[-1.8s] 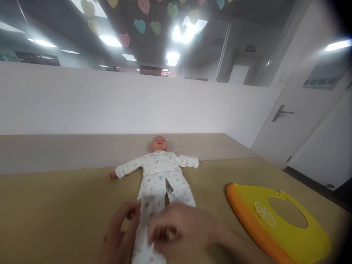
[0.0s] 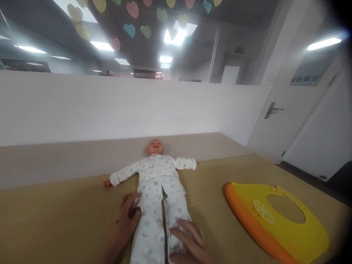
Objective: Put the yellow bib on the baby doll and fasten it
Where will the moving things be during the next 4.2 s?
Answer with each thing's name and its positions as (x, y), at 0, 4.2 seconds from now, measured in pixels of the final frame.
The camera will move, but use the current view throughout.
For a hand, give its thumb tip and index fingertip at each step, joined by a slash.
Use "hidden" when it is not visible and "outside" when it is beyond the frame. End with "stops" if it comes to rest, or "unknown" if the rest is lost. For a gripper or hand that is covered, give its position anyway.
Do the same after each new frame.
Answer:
yellow bib with orange pocket: (271, 217) (164, 161)
baby doll in white pajamas: (159, 183) (161, 193)
left hand: (137, 208)/(140, 196) (141, 138)/(152, 144)
right hand: (178, 258)/(174, 246) (176, 136)/(176, 127)

